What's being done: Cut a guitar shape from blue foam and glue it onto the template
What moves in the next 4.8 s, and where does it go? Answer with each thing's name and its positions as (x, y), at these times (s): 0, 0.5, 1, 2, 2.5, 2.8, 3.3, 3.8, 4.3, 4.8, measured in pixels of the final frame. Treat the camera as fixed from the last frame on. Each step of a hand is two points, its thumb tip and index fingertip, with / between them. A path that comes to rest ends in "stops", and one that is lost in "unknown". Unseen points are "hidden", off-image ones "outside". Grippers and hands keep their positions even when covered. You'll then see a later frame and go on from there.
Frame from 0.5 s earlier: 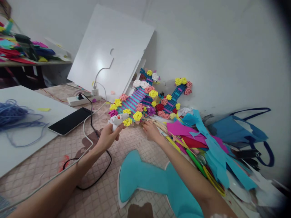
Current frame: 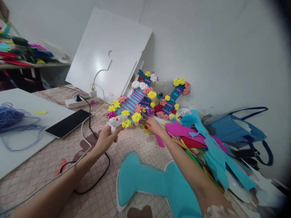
white hot glue gun: (116, 122) (116, 121) (119, 123) (122, 127) (123, 128) (123, 128) (124, 129) (124, 129) (126, 130) (126, 131)
left hand: (122, 129)/(123, 129) (123, 128)/(123, 130) (123, 130)/(123, 132) (126, 133)/(125, 135) (128, 134)/(126, 136) (128, 134)/(126, 136) (129, 135)/(126, 137) (128, 135)/(126, 137) (129, 136)/(127, 139) (130, 137)/(126, 141)
right hand: (144, 125)/(144, 122) (140, 122)/(139, 120) (144, 122)/(144, 118) (136, 119)/(136, 116) (142, 120)/(142, 117) (144, 119)/(144, 117) (147, 123)/(146, 121) (136, 120)/(136, 116) (144, 122)/(143, 119) (143, 120)/(143, 117)

